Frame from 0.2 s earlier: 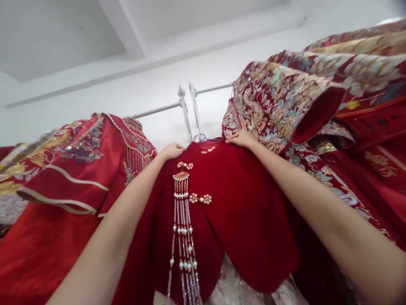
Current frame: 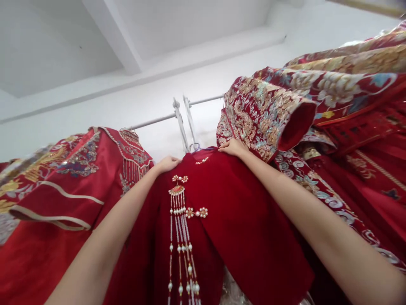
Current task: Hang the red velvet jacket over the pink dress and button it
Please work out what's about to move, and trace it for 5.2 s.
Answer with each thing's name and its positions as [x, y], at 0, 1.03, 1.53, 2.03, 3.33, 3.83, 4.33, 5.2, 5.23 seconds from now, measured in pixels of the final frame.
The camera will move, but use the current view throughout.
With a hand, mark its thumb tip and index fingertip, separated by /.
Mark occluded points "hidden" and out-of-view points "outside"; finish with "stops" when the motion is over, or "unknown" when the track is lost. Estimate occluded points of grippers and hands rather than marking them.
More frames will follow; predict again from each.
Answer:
red velvet jacket: [216, 229] [215, 241] [224, 245] [209, 208] [206, 194] [208, 196] stops
left hand: [182, 160]/[182, 166] [177, 172]/[178, 175] [182, 178]/[182, 181] [184, 179]/[184, 184] [182, 178]/[184, 186] [184, 180]/[186, 187] [185, 180]/[185, 188] [180, 183]/[180, 189] [180, 183]/[180, 189]
right hand: [219, 149]/[221, 147] [218, 164]/[219, 162] [223, 170]/[224, 166] [226, 168]/[226, 163] [223, 166]/[224, 169] [223, 166]/[225, 169] [225, 169]/[227, 170] [227, 173]/[227, 174] [227, 172]/[227, 173]

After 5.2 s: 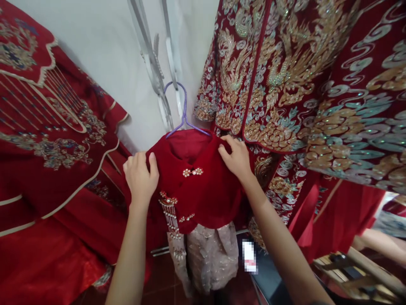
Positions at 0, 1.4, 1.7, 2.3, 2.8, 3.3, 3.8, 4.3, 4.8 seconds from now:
red velvet jacket: [193, 184] [194, 185] [193, 189] [194, 178] [198, 179] [197, 178] [198, 177] [201, 176] [203, 177]
left hand: [153, 157]/[152, 157] [194, 172]/[196, 171] [189, 171]/[196, 172] [175, 196]/[167, 187] [171, 197]/[173, 192] [169, 198]/[168, 197] [173, 208]/[173, 207] [185, 213]/[186, 210] [185, 215]/[185, 210]
right hand: [220, 145]/[218, 141] [201, 173]/[199, 167] [199, 173]/[198, 168] [196, 192]/[195, 186] [186, 199]/[184, 191] [179, 201]/[178, 195] [185, 198]/[185, 194] [194, 208]/[192, 206] [197, 211]/[194, 208]

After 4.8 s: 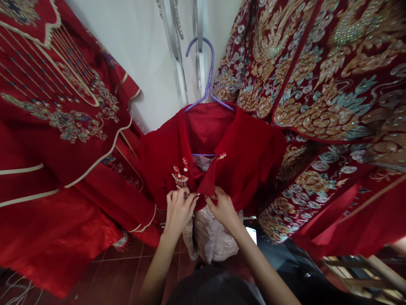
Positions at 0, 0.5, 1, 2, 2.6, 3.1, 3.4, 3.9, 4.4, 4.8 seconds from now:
red velvet jacket: [217, 163] [218, 165] [221, 166] [216, 142] [213, 142] [214, 139] [212, 137] [211, 134] [244, 144] [289, 183]
pink brocade dress: [214, 236] [214, 236] [214, 236] [214, 236] [214, 236] [214, 236] [214, 236] [214, 236] [213, 204] [217, 209]
left hand: [196, 198]/[196, 193] [197, 200]/[198, 199] [195, 204]/[197, 201] [199, 173]/[175, 156] [172, 171]/[165, 162] [169, 169]/[167, 164] [154, 163]/[150, 157] [149, 135]/[146, 130] [160, 165]/[161, 161] [160, 128]/[166, 127]
right hand: [208, 196]/[205, 192] [208, 198]/[205, 198] [202, 201]/[200, 203] [224, 191]/[225, 187] [197, 206]/[198, 182] [235, 173]/[254, 145] [249, 156]/[266, 129] [286, 119]/[274, 104] [277, 122]/[265, 129] [270, 122]/[268, 126]

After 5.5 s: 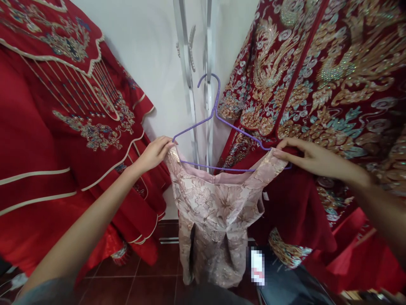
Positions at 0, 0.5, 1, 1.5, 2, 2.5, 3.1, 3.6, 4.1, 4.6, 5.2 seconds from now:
red velvet jacket: [292, 199] [290, 208] [296, 239] [312, 240] [319, 235] [322, 225] [318, 216] [318, 210] [313, 212] [308, 209] [309, 212]
pink brocade dress: [216, 220] [214, 220] [215, 238] [232, 234] [233, 233] [235, 232] [231, 231] [231, 229] [220, 223] [217, 221] [215, 221]
left hand: [174, 144]/[174, 149] [156, 148]/[158, 147] [162, 185]/[166, 186] [218, 168]/[218, 172] [204, 169]/[200, 177] [213, 170]/[207, 179] [214, 168]/[207, 179] [201, 164]/[202, 167] [153, 158]/[154, 156] [151, 152]/[153, 150] [152, 148]/[153, 146]
right hand: [274, 148]/[273, 153] [287, 152]/[287, 152] [277, 195]/[277, 196] [295, 177]/[295, 178] [303, 173]/[304, 174] [295, 154]/[295, 155] [265, 148]/[265, 150] [259, 155]/[265, 159] [261, 150]/[267, 153] stops

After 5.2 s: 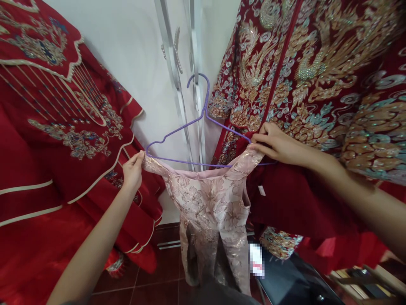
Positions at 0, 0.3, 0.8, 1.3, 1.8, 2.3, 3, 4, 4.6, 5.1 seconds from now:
red velvet jacket: [298, 202] [297, 202] [299, 200] [301, 201] [295, 177] [278, 168] [233, 151] [231, 150] [211, 151] [205, 152]
left hand: [144, 152]/[145, 150] [142, 154]/[144, 152] [156, 141]/[158, 141] [171, 137]/[177, 141] [186, 132]/[186, 139] [198, 147]/[209, 146] [208, 143]/[214, 150] [187, 164]/[192, 161] [177, 144]/[175, 147] [163, 144]/[163, 142]
right hand: [250, 148]/[257, 151] [250, 148]/[256, 151] [250, 148]/[256, 150] [255, 142]/[252, 143] [247, 123]/[245, 124] [226, 130]/[224, 130] [221, 123]/[221, 120] [265, 132]/[262, 128] [246, 141]/[246, 139] [245, 143]/[241, 138]

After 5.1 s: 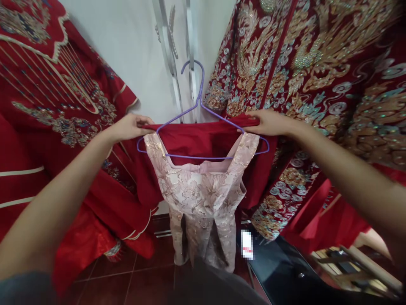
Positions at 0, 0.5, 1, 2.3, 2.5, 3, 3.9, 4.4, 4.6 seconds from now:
left hand: [158, 133]/[157, 132] [153, 132]/[147, 134] [143, 124]/[132, 130] [175, 149]/[167, 149] [168, 147]/[161, 142] [170, 134]/[170, 136] [165, 137]/[160, 139] [166, 138]/[159, 141] [172, 143]/[164, 136]
right hand: [239, 134]/[236, 130] [260, 138]/[262, 136] [253, 139]/[259, 132] [246, 142]/[250, 136] [259, 141]/[261, 132] [243, 151]/[249, 146] [254, 162]/[255, 160] [211, 163]/[215, 155] [224, 162]/[227, 142]

